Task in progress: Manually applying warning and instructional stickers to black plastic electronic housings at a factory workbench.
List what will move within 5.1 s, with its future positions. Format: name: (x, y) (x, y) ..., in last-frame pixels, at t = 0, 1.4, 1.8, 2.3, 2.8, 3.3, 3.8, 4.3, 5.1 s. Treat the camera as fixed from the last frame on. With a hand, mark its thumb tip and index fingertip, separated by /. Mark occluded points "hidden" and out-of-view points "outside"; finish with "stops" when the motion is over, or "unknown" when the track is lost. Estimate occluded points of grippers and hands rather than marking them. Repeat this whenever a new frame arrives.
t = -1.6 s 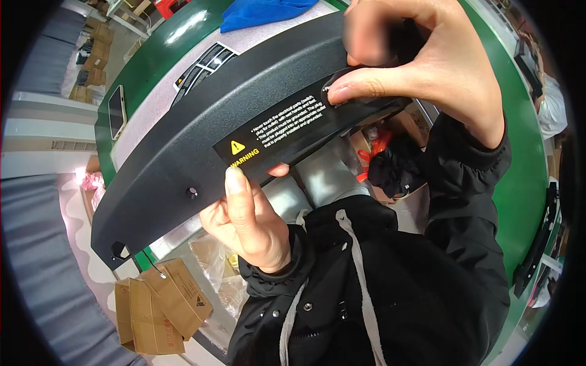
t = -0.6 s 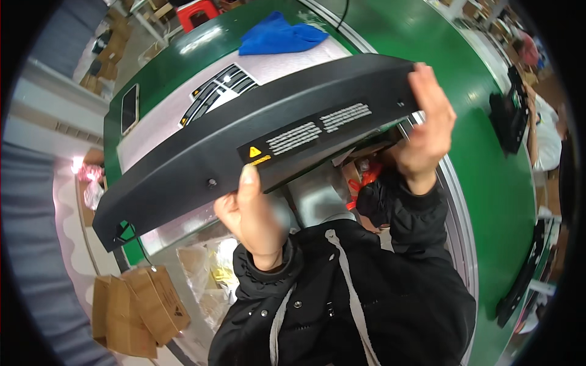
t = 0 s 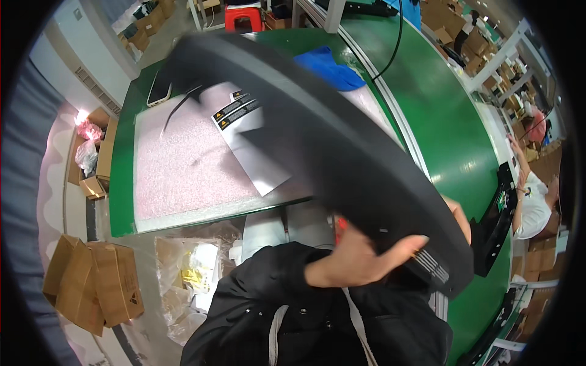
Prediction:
black plastic housing: (339, 156) (472, 163) (479, 176) (479, 176) (479, 176) (479, 176) (479, 176) hidden hidden
mostly empty white sticker sheet: (252, 146) (269, 136) (282, 120) (295, 109) (296, 112) (301, 114) (302, 137) (149, 276) hidden
black warning sticker: hidden hidden hidden hidden hidden hidden hidden (337, 114) (327, 132)
left hand: (418, 244)/(417, 216) (253, 133)/(231, 100) (284, 119)/(261, 79) (252, 94)/(258, 92) (260, 113)/(258, 113) (268, 143)/(268, 140) (264, 171)/(263, 169) (134, 302)/(135, 302) (265, 224)/(271, 163)
right hand: (490, 217)/(464, 218) (486, 171)/(488, 186) (326, 108)/(333, 89) (319, 99)/(320, 86) (261, 125)/(264, 101) (284, 156)/(280, 134) (294, 146)/(296, 135) (378, 105)/(372, 101) (301, 192)/(293, 180)

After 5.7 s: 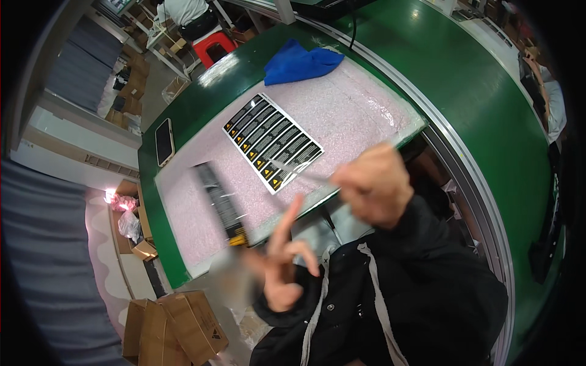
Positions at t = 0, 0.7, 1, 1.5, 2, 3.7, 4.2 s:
black warning sticker: (302, 173) (323, 103) (329, 85) (335, 78) (338, 76) hidden (339, 80)
black warning sticker: (220, 203) (229, 170) (233, 160) (238, 149) (236, 147) hidden (238, 146)
left hand: (283, 294)/(225, 241) (283, 225)/(233, 205) (266, 185)/(236, 170) (276, 185)/(249, 166) (276, 185)/(249, 167) unknown
right hand: (329, 186)/(332, 177) (344, 177)/(340, 172) (342, 114)/(338, 88) (349, 115)/(345, 89) (352, 114)/(350, 89) unknown

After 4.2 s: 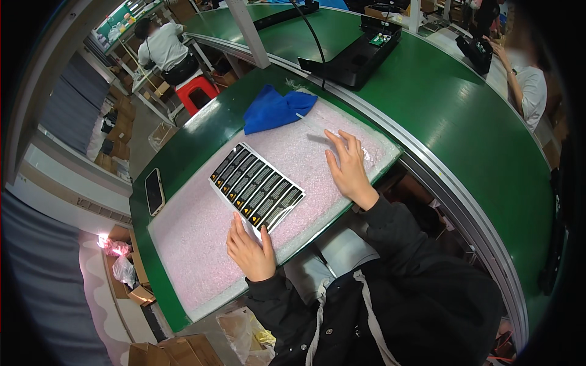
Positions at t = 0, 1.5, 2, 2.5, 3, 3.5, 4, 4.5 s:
black plastic housing: (355, 59) (389, 16) (216, 159) (246, 178) (252, 168) (245, 177) (242, 176) (243, 168)
black warning sticker: (313, 124) hidden (221, 118) (232, 141) (322, 64) (300, 124) (296, 148) (290, 144)
black warning sticker: (224, 197) hidden (174, 279) (166, 187) (163, 186) (176, 185) (187, 176) (188, 172)
left hand: (263, 231)/(236, 216) (255, 233)/(219, 227) (246, 278)/(202, 293) (231, 203)/(191, 206) (233, 195)/(190, 202) (247, 194)/(193, 199) (274, 195)/(195, 198) (267, 182)/(200, 190)
right hand: (332, 150)/(332, 128) (420, 16)/(445, 0) (286, 104)/(242, 99) (273, 161)/(241, 146) (358, 102)/(337, 78) (325, 79)/(319, 82) (295, 129)/(299, 120) (295, 135)/(298, 124)

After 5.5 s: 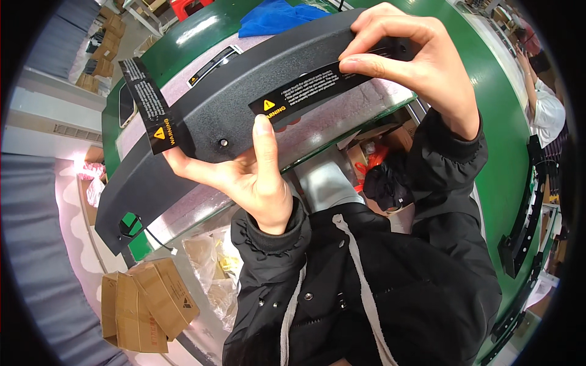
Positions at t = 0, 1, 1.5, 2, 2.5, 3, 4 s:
black plastic housing: (238, 101) (269, 84) (266, 85) (278, 80) (308, 70) (295, 82) (333, 115)
black warning sticker: (316, 88) (333, 84) (336, 85) (337, 84) (345, 81) (336, 91) (433, 175)
black warning sticker: (146, 102) (161, 92) (162, 92) (163, 92) (171, 95) (168, 115) (189, 90)
right hand: (342, 75)/(338, 51) (352, 60)/(352, 2) (353, 60)/(354, 7) (361, 65)/(377, 34) (313, 169)/(287, 111) (434, 52)/(415, 26) (455, 95)/(429, 82)

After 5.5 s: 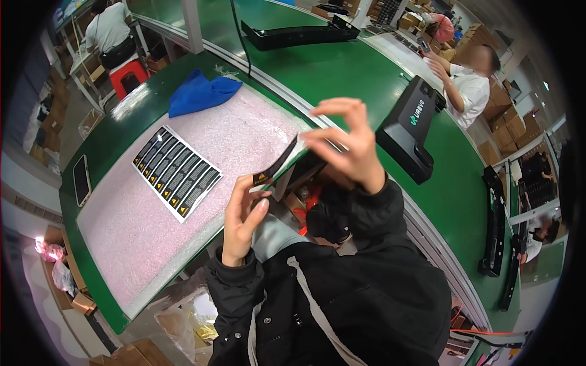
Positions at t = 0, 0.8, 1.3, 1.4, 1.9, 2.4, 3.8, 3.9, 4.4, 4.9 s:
black plastic housing: (300, 36) (300, 36) (308, 44) (308, 44) (328, 30) outside (199, 198) (200, 198) (204, 195) (205, 191)
black warning sticker: (279, 163) (332, 55) (343, 35) (344, 36) (375, 36) outside (253, 171) stops
left hand: (263, 204)/(262, 176) (163, 213)/(129, 209) (172, 221)/(146, 215) (172, 220)/(147, 215) (172, 223)/(146, 217) (174, 222)/(153, 216) (218, 225)/(238, 226) (219, 224)/(235, 222) (223, 214)/(233, 215) (221, 205)/(227, 201)
right hand: (320, 139)/(320, 130) (326, 72)/(335, 65) (318, 33)/(340, 39) (325, 37)/(344, 43) (341, 40)/(365, 41) (363, 20)/outside (258, 163)/(264, 145) (260, 162)/(266, 146) (260, 164)/(267, 147) (261, 157)/(270, 143)

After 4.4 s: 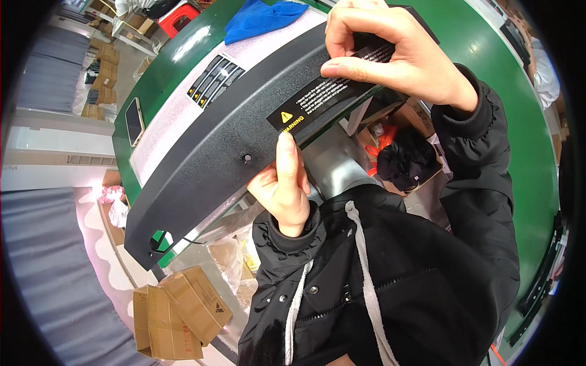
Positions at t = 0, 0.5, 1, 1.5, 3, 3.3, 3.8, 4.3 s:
black plastic housing: (256, 117) (259, 114) (260, 111) (265, 105) (281, 96) (291, 86) (281, 121) (367, 88)
black warning sticker: (330, 90) (330, 91) (334, 88) (330, 90) (324, 90) (337, 84) (344, 106) (487, 206)
left hand: (284, 144)/(297, 146) (283, 133)/(291, 128) (281, 132)/(284, 119) (277, 137)/(270, 117) (258, 137)/(287, 168) (249, 140)/(283, 173) (274, 145)/(257, 122) (455, 158)/(448, 126)
right hand: (336, 79)/(344, 58) (337, 70)/(348, 54) (363, 74)/(362, 47) (356, 73)/(363, 38) (401, 72)/(399, 17) (316, 161)/(292, 120) (464, 47)/(416, 24) (514, 132)/(483, 129)

